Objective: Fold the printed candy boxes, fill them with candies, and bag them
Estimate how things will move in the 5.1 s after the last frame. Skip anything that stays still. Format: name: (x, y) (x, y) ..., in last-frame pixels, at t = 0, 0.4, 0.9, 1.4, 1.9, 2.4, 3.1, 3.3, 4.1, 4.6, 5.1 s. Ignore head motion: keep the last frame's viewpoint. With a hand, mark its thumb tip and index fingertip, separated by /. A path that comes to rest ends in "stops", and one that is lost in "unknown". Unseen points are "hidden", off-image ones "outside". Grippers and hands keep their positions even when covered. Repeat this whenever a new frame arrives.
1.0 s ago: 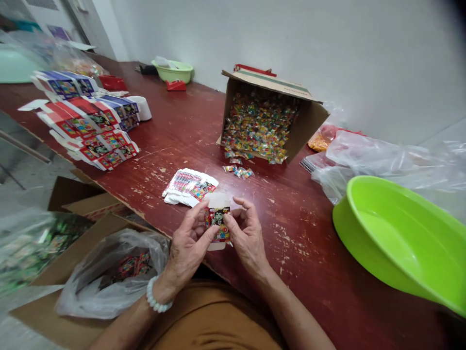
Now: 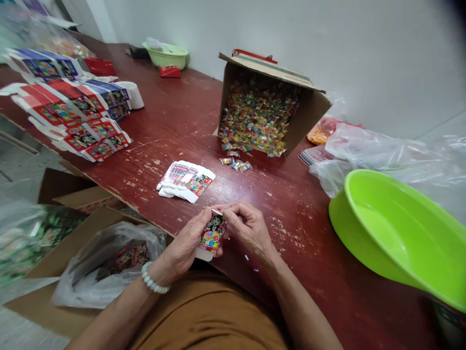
red printed candy box: (212, 234) (214, 230) (212, 231) (202, 213) (188, 205) (213, 235) (207, 231) (207, 235) (206, 236) (200, 236) (119, 241)
small wrapped candy packet: (245, 166) (245, 166) (245, 166) (245, 165) (216, 205) (222, 218) hidden hidden hidden hidden hidden
left hand: (213, 208)/(226, 209) (213, 204)/(229, 216) (215, 203)/(225, 202) (212, 213)/(210, 208) (193, 199)/(186, 190) (220, 246)/(222, 229) (206, 207)/(218, 217) (212, 210)/(221, 214) (202, 199)/(227, 206) (208, 210)/(221, 208) (98, 215)/(107, 207)
right hand: (224, 215)/(220, 219) (220, 208)/(219, 211) (222, 216)/(214, 219) (242, 167)/(246, 165) (223, 203)/(228, 197) (229, 210)/(227, 203) (227, 201)/(228, 191) (217, 217)/(218, 202) (208, 220)/(215, 222) (205, 229)/(205, 223) (222, 199)/(225, 191)

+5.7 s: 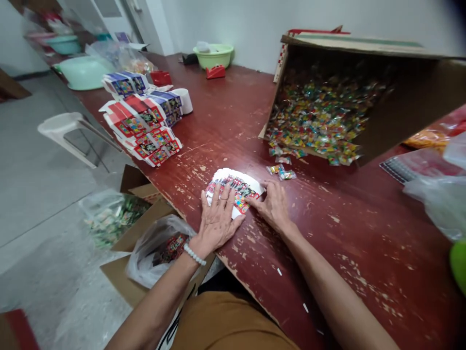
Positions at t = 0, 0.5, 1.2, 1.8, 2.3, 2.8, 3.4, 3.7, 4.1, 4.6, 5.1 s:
red printed candy box: (246, 198) (259, 240) (260, 259) (273, 261) (271, 276) (273, 262) (265, 266) (275, 308) (221, 312) (248, 260) (251, 279)
small wrapped candy packet: (288, 175) (288, 175) (288, 175) (288, 175) (288, 175) (288, 175) (288, 175) (289, 174) (292, 174) (262, 241) hidden
left hand: (242, 214)/(236, 191) (263, 243)/(276, 240) (283, 268)/(273, 259) (276, 258)/(263, 226) (279, 248)/(261, 228) (280, 229)/(284, 227) (273, 235)/(275, 223) (275, 274)/(278, 272) (224, 324)/(231, 307) (261, 264)/(259, 245) (259, 247)/(265, 250)
right hand: (247, 195)/(259, 185) (273, 208)/(272, 207) (279, 249)/(267, 228) (283, 245)/(283, 231) (277, 245)/(277, 239) (280, 239)/(280, 236) (277, 255)/(271, 254) (286, 178)/(289, 172) (294, 174)/(294, 179) (272, 239)/(270, 242) (268, 259)/(264, 233)

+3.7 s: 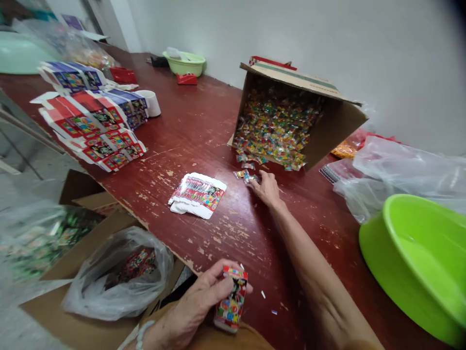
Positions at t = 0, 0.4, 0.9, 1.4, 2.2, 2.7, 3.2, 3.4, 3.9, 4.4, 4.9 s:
red printed candy box: (232, 298) (180, 318) (208, 259) (209, 273) (210, 270) (165, 262) hidden hidden hidden hidden hidden
red printed candy box: (212, 197) (212, 197) (212, 197) (212, 197) (212, 197) (212, 197) (213, 200) (211, 200) (210, 251) (217, 259) (225, 263)
small wrapped candy packet: (250, 179) (253, 179) (221, 241) hidden hidden hidden hidden hidden hidden hidden hidden
left hand: (232, 268)/(237, 266) (184, 330)/(192, 311) (220, 261)/(220, 245) (216, 244)/(224, 248) (210, 229)/(235, 237) (168, 237)/(183, 229) (129, 239)/(128, 227) (177, 217)/(175, 201) (222, 273)/(231, 258) (241, 256)/(232, 253) (224, 257)/(216, 231)
right hand: (248, 183)/(251, 177) (253, 179)/(255, 184) (230, 236)/(228, 239) (223, 253)/(223, 232) (222, 245)/(218, 248) (217, 217)/(214, 212) (212, 199)/(223, 189) (223, 187)/(231, 190) (224, 224)/(226, 217) (228, 244)/(227, 248) (234, 243)/(234, 229)

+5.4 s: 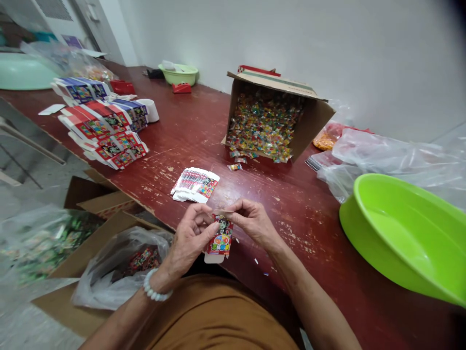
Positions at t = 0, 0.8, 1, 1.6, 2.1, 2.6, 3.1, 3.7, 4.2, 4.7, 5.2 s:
red printed candy box: (220, 237) (212, 231) (213, 232) (206, 219) (212, 237) (190, 262) (210, 247) (213, 244) (210, 241) (199, 242) (140, 259)
small wrapped candy packet: (235, 167) (235, 167) (235, 167) (235, 167) (235, 167) (227, 221) (218, 235) hidden hidden hidden hidden
left hand: (220, 223)/(211, 212) (212, 208)/(227, 221) (214, 207)/(227, 211) (206, 197)/(220, 201) (214, 225)/(214, 223) (188, 257)/(182, 252) (214, 259)/(216, 243) (218, 221)/(224, 227) (204, 209)/(229, 215) (205, 216)/(215, 213) (131, 224)/(131, 221)
right hand: (223, 214)/(227, 214) (220, 213)/(218, 217) (220, 216)/(221, 220) (213, 204)/(208, 207) (234, 167)/(235, 165) (228, 216)/(227, 217) (219, 224)/(217, 224) (215, 225)/(216, 221) (214, 223)/(219, 226) (204, 240)/(202, 229) (205, 190)/(215, 178)

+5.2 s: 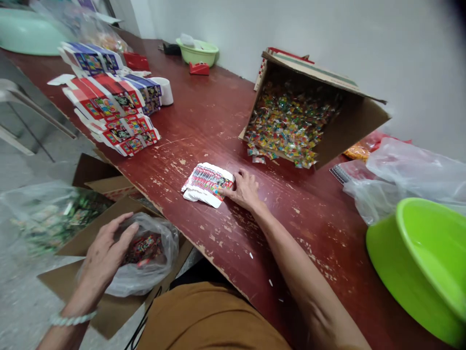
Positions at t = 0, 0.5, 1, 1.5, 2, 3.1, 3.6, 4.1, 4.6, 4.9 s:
red printed candy box: (222, 188) (229, 214) (238, 246) (233, 234) (239, 246) (233, 244) (230, 239) (223, 244) (216, 248) (220, 236)
handful of wrapped candies: hidden hidden hidden hidden hidden hidden hidden (263, 143) (256, 178) (262, 184)
left hand: (138, 222)/(138, 216) (219, 208)/(226, 202) (251, 271)/(256, 255) (255, 248)/(251, 239) (244, 237)/(235, 219) (234, 216)/(250, 230) (235, 215)/(236, 209) unknown
right hand: (219, 190)/(230, 177) (243, 193)/(245, 190) (255, 216)/(246, 207) (246, 228)/(244, 232) (252, 229)/(250, 224) (245, 226)/(244, 227) (240, 207)/(237, 210) (248, 149)/(253, 140) (266, 173)/(264, 176) (283, 181)/(278, 179)

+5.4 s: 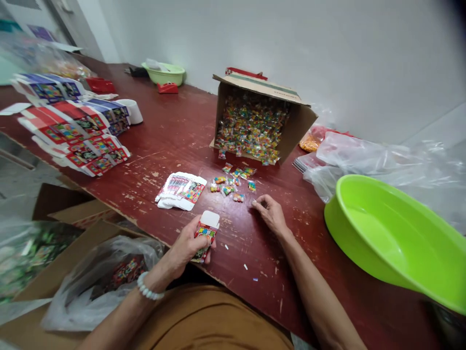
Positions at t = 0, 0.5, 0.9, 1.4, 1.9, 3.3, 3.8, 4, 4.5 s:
red printed candy box: (204, 240) (208, 247) (204, 256) (202, 254) (199, 255) (176, 255) hidden hidden hidden
red printed candy box: (193, 193) (193, 193) (193, 193) (193, 193) (193, 193) (193, 193) (196, 193) (195, 194) (184, 236)
small wrapped candy packet: (253, 204) (218, 229) hidden hidden hidden hidden hidden hidden hidden
left hand: (213, 241)/(213, 229) (215, 256)/(219, 238) (212, 232)/(217, 227) (210, 227)/(217, 219) (207, 224)/(219, 217) (171, 229)/(184, 225) (106, 241)/(106, 237) (130, 227)/(129, 215) (183, 230)/(204, 234)
right hand: (251, 201)/(255, 207) (221, 229)/(219, 217) (213, 231)/(217, 236) (212, 235)/(213, 238) (207, 239)/(206, 240) (167, 278)/(168, 236) (193, 198)/(204, 179) (191, 198)/(203, 183) (193, 207)/(200, 210)

